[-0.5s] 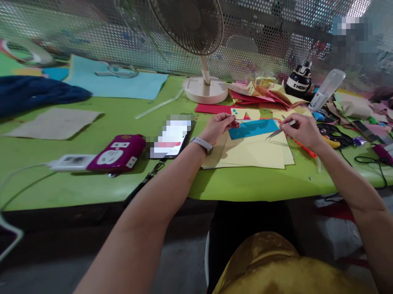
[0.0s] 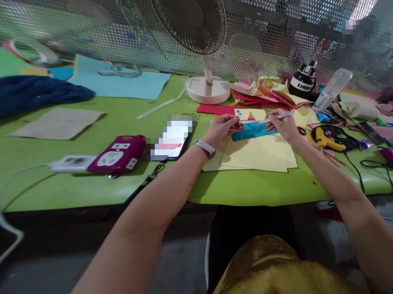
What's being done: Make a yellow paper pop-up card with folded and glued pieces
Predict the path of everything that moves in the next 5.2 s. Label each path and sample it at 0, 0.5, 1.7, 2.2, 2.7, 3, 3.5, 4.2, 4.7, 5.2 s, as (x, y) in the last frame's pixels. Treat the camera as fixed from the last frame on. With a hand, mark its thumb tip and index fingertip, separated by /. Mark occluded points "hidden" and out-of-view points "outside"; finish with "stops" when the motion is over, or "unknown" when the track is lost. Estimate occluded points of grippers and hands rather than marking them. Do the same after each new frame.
metal tweezers: (279, 117) (270, 122) (271, 124) (266, 131) (266, 131) (266, 132) (266, 132) (265, 125) stops
right hand: (263, 114)/(269, 118) (258, 118)/(259, 123) (259, 121)/(262, 124) (258, 129)/(257, 130) (257, 130)/(256, 131) (258, 130)/(256, 131) (256, 130)/(256, 131) (254, 125)/(254, 126) stops

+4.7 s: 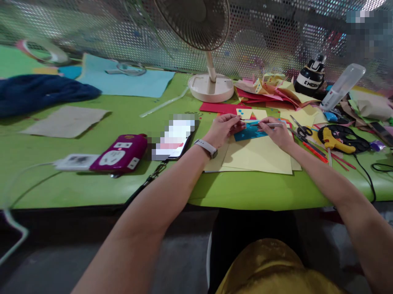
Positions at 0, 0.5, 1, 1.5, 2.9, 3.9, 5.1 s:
metal tweezers: (269, 124) (268, 125) (268, 126) (269, 127) (271, 128) (276, 133) (288, 118)
left hand: (244, 116)/(240, 119) (244, 116)/(240, 119) (242, 117)/(241, 119) (244, 117)/(241, 119) (245, 116)/(241, 119) (252, 119)/(246, 123) (252, 120)/(246, 123)
right hand: (258, 124)/(259, 126) (259, 125)/(260, 127) (259, 125)/(259, 127) (258, 126)/(259, 128) (258, 127)/(259, 127) (261, 129)/(260, 127) (274, 111)/(274, 112)

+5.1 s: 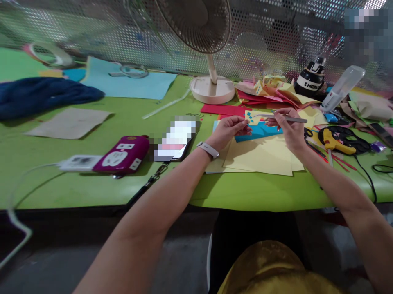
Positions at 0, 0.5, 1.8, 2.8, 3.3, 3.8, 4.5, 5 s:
yellow zigzag paper cutout with blue diamonds: (260, 117) (260, 115) (261, 115) (262, 126) (261, 127) (261, 126) (260, 126) (259, 129)
metal tweezers: (289, 119) (282, 120) (283, 119) (284, 122) (282, 126) (283, 126) (283, 127) (280, 130)
left hand: (252, 121)/(247, 124) (252, 121)/(247, 124) (253, 122)/(247, 124) (255, 126)/(251, 128) (258, 128)/(249, 134) (251, 118)/(249, 125) (250, 111)/(248, 119) (257, 126)/(250, 116)
right hand: (274, 112)/(275, 113) (271, 112)/(273, 116) (275, 109)/(277, 116) (265, 123)/(270, 115) (263, 123)/(267, 116) (266, 122)/(269, 115) (266, 122)/(270, 116) (263, 126)/(266, 119)

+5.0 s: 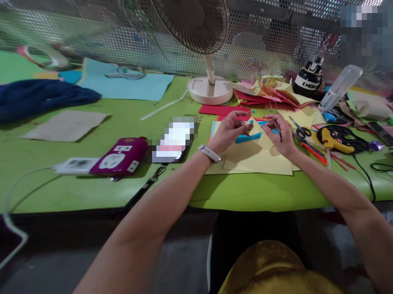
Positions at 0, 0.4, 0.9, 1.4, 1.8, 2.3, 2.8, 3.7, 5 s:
yellow hot glue gun: (331, 142) (331, 142) (331, 142) (331, 142) (331, 142) (331, 142) (331, 142) (328, 139) (332, 116)
yellow zigzag paper cutout with blue diamonds: (258, 129) (258, 129) (256, 124) (255, 124) (253, 123) (232, 106) (232, 107) (234, 110) (240, 110)
metal tweezers: (278, 130) (278, 130) (280, 127) (279, 127) (280, 126) (277, 118) (270, 136) (273, 146) (273, 146)
left hand: (255, 126)/(249, 116) (256, 128)/(250, 115) (246, 112)/(245, 108) (261, 135)/(257, 135) (258, 133)/(253, 131) (239, 111)/(232, 111) (239, 112)/(234, 112) (243, 116)/(236, 116) (250, 118)/(243, 116)
right hand: (261, 126)/(265, 119) (261, 126)/(264, 119) (262, 124)/(265, 117) (261, 125)/(264, 117) (265, 120)/(265, 113) (281, 106)/(266, 112) (263, 139)/(263, 139) (328, 148)/(328, 139) (315, 122)/(311, 118)

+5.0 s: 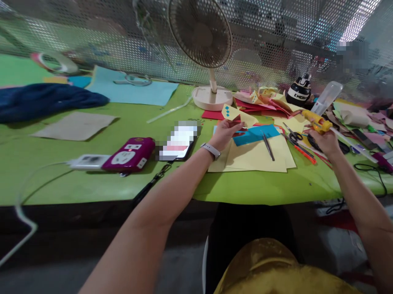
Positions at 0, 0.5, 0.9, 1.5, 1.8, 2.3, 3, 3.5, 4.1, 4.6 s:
yellow hot glue gun: (317, 122) (272, 121) (273, 124) (272, 125) (271, 126) (271, 126) (271, 126) (269, 131) (312, 130) (314, 134)
right hand: (305, 127)/(301, 124) (259, 130)/(266, 131) (259, 133)/(263, 132) (259, 134)/(262, 131) (258, 134)/(261, 131) (258, 133)/(261, 131) (257, 134)/(260, 129) (266, 135)/(268, 136) (309, 135)/(313, 127) unknown

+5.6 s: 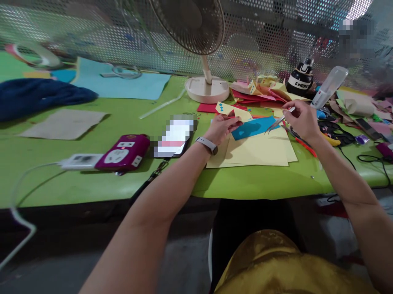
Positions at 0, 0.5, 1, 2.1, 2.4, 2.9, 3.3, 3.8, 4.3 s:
metal tweezers: (281, 120) (274, 117) (268, 121) (263, 127) stops
right hand: (283, 113)/(280, 110) (266, 120)/(268, 125) (257, 123)/(255, 124) (252, 128)/(252, 129) (253, 127)/(252, 129) (252, 128)/(251, 129) (253, 128)/(252, 129) (252, 127)/(251, 126) (254, 126)/(253, 125)

